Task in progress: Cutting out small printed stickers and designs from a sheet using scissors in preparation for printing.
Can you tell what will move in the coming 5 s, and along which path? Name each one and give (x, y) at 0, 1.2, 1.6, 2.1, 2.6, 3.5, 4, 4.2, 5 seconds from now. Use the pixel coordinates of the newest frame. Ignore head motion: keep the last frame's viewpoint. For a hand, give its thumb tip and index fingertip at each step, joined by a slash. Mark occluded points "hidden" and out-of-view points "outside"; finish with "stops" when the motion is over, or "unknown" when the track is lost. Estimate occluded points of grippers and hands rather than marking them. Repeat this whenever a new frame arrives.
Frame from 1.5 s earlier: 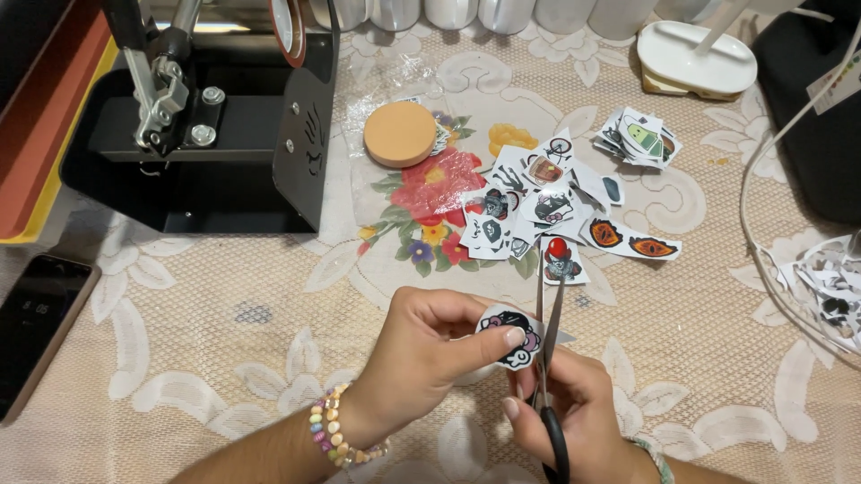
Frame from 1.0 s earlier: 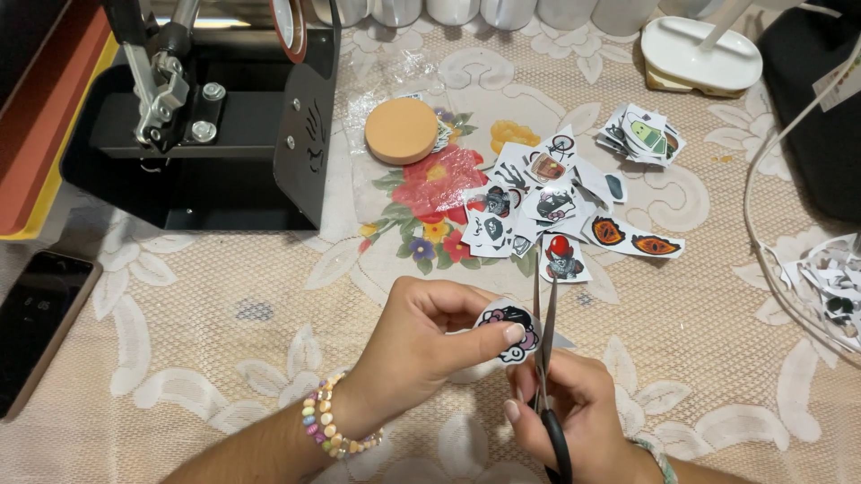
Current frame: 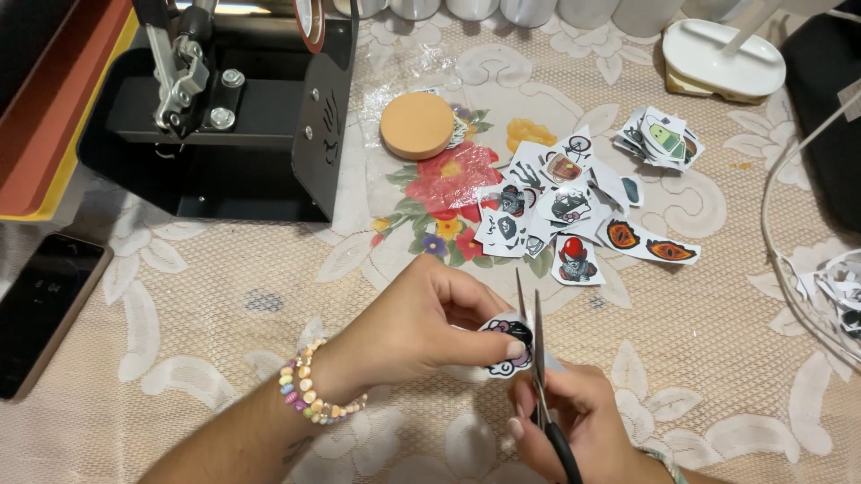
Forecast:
black-handled scissors: (541, 395) (552, 389) (558, 385) (557, 379) (555, 382) (557, 381) (555, 386) (553, 388) (580, 337)
Hello Kitty sticker: (507, 344) (523, 343) (529, 346) (528, 343) (526, 346) (529, 351) (524, 353) (519, 351) (452, 424)
left hand: (520, 350)/(521, 351) (543, 347)/(550, 362) (539, 350)/(542, 351) (541, 346)/(546, 347) (547, 346)/(548, 365) (541, 347)/(540, 351) (535, 350)/(532, 351) (531, 349)/(529, 346) (548, 335)/(546, 325)
right hand: (505, 418)/(531, 421) (515, 410)/(537, 411) (526, 410)/(560, 379) (520, 405)/(542, 411) (519, 404)/(542, 410) (521, 401)/(542, 407) (517, 403)/(541, 413) (515, 404)/(540, 416) (542, 355)/(552, 356)

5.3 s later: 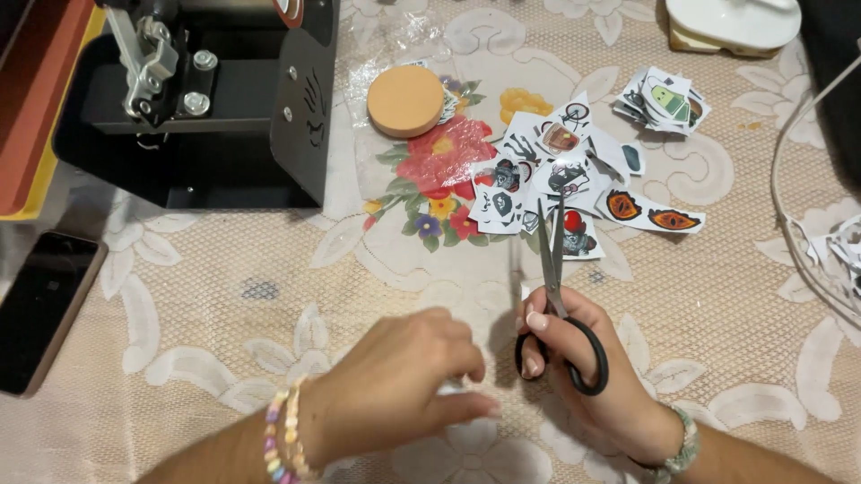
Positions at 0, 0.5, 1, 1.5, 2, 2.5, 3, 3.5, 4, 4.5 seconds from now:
black-handled scissors: (554, 300) (588, 344) (612, 289) (625, 274) (615, 316) (594, 250) (608, 280) (590, 300) (610, 321) (596, 321)
Hello Kitty sticker: (445, 404) (445, 404) (445, 404) (445, 404) (445, 404) (449, 408) (452, 412) (467, 376) (516, 341) (539, 308)
small white paper scrap: hidden (524, 310) (524, 299) (518, 300) (809, 322) hidden hidden hidden hidden hidden
left hand: (497, 412)/(469, 388) (530, 357)/(543, 271) (517, 307)/(527, 287) (514, 299)/(523, 292) (806, 316)/(804, 309) outside (423, 431)/(453, 403) (459, 390)/(479, 352) (507, 356)/(527, 300) (544, 331)/(538, 318)
right hand: (529, 317)/(534, 323) (600, 392)/(590, 391) (569, 310)/(581, 298) (582, 279)/(597, 277) (598, 269)/(610, 252) (589, 275)/(605, 265) (572, 282)/(585, 286) (548, 313)/(559, 306) (548, 341)/(579, 336) (532, 334)/(567, 339)

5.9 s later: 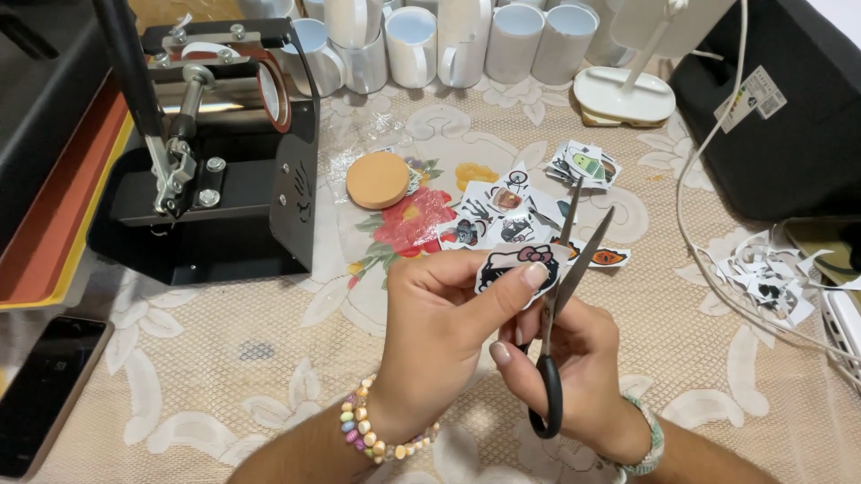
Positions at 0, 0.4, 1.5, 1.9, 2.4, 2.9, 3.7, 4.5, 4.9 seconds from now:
Hello Kitty sticker: (519, 273) (525, 275) (519, 281) (519, 282) (512, 281) (489, 288) (490, 291) (502, 290) (508, 293)
left hand: (542, 269)/(522, 328) (543, 269)/(518, 326) (543, 280)/(539, 303) (542, 280)/(526, 317) (532, 283)/(483, 319) (513, 299)/(448, 318) (512, 301)/(493, 309) (523, 298)/(501, 306) (527, 301)/(520, 302)
right hand: (494, 342)/(534, 352) (498, 341)/(536, 348) (499, 338)/(523, 338) (503, 336)/(524, 330) (508, 342)/(523, 336) (513, 365)/(539, 367) (509, 366)/(542, 368) (512, 357)/(544, 355) (512, 354)/(542, 353)

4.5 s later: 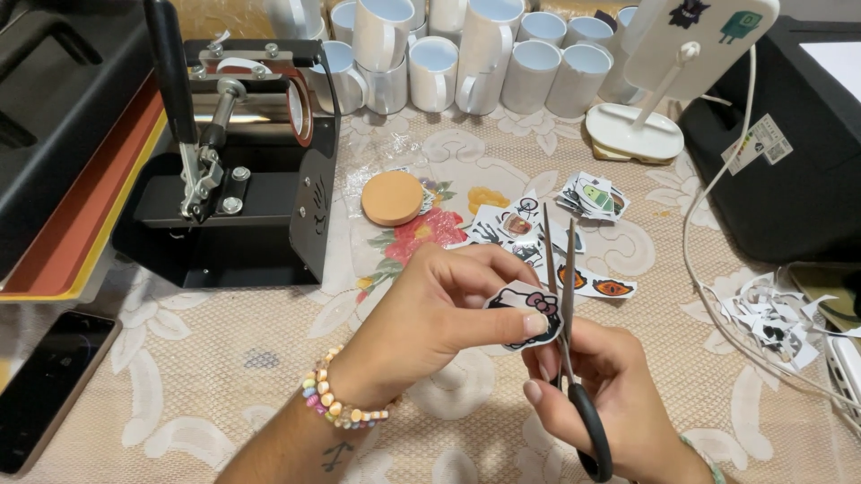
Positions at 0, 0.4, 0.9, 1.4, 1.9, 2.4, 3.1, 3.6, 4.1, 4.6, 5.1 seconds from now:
black-handled scissors: (565, 355) (568, 350) (569, 351) (570, 350) (572, 347) (573, 342) (565, 351) (583, 336) (584, 337) (572, 384) (567, 379)
Hello Kitty sticker: (522, 315) (528, 318) (524, 313) (519, 307) (523, 289) (530, 279) (533, 287) (510, 265) (505, 261) (536, 302) (540, 316)
left hand: (544, 324)/(522, 331) (548, 327)/(541, 328) (547, 325)/(515, 332) (544, 321)/(545, 306) (544, 300)/(541, 300) (537, 299)/(541, 280) (543, 298)/(515, 326) (522, 277)/(511, 290) (514, 273)/(524, 256) (543, 313)/(468, 337) (549, 325)/(515, 355)
right hand: (526, 382)/(558, 383) (527, 379)/(556, 380) (530, 379)/(562, 384) (532, 381)/(563, 385) (531, 376)/(561, 383) (530, 376)/(561, 373) (522, 381)/(558, 382) (576, 369)/(563, 255) (596, 392)/(532, 370) (529, 425)/(550, 410) (521, 408)/(548, 410)

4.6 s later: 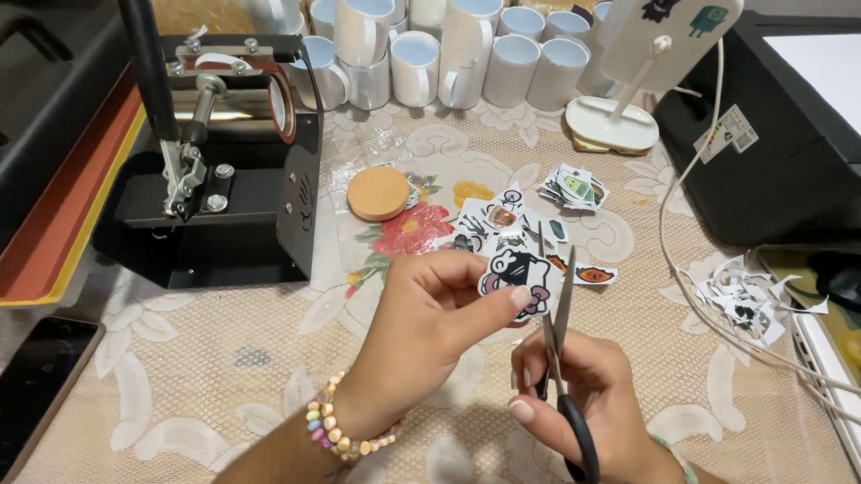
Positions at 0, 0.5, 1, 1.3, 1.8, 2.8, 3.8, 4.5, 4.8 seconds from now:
Hello Kitty sticker: (518, 284) (522, 296) (520, 296) (520, 296) (523, 298) (529, 306) (525, 286) (517, 304) (522, 304)
left hand: (525, 294)/(455, 319) (530, 304)/(499, 334) (532, 306)/(510, 336) (530, 304)/(479, 338) (530, 312)/(511, 331) (539, 322)/(518, 348) (526, 299)/(529, 296) (522, 311)/(514, 318) (522, 312)/(521, 306)
right hand: (515, 401)/(535, 386) (507, 385)/(533, 387) (507, 387)/(533, 385) (509, 382)/(536, 386) (511, 385)/(533, 383) (515, 377)/(538, 384) (510, 379)/(538, 385) stops

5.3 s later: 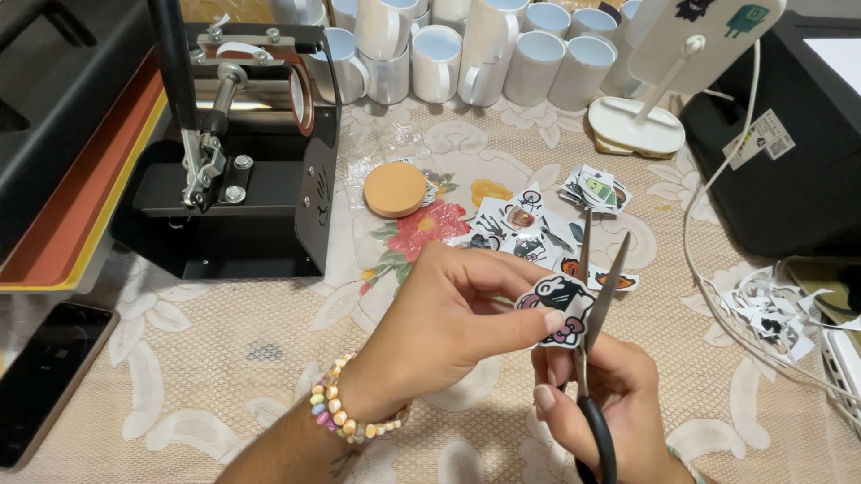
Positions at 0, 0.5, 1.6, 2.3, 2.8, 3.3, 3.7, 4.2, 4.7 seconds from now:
left hand: (559, 321)/(555, 318) (565, 325)/(545, 348) (574, 310)/(566, 332) (570, 311)/(557, 349) (568, 309)/(548, 350) (567, 308)/(547, 345) (567, 313)/(565, 338) (564, 314)/(559, 336) (564, 308)/(567, 319)
right hand: (539, 385)/(561, 391) (542, 383)/(561, 391) (541, 377)/(560, 381) (537, 387)/(559, 396) (536, 388)/(555, 393) (533, 384)/(556, 391) (536, 382)/(547, 384) (536, 377)/(546, 375) (535, 378)/(557, 387)

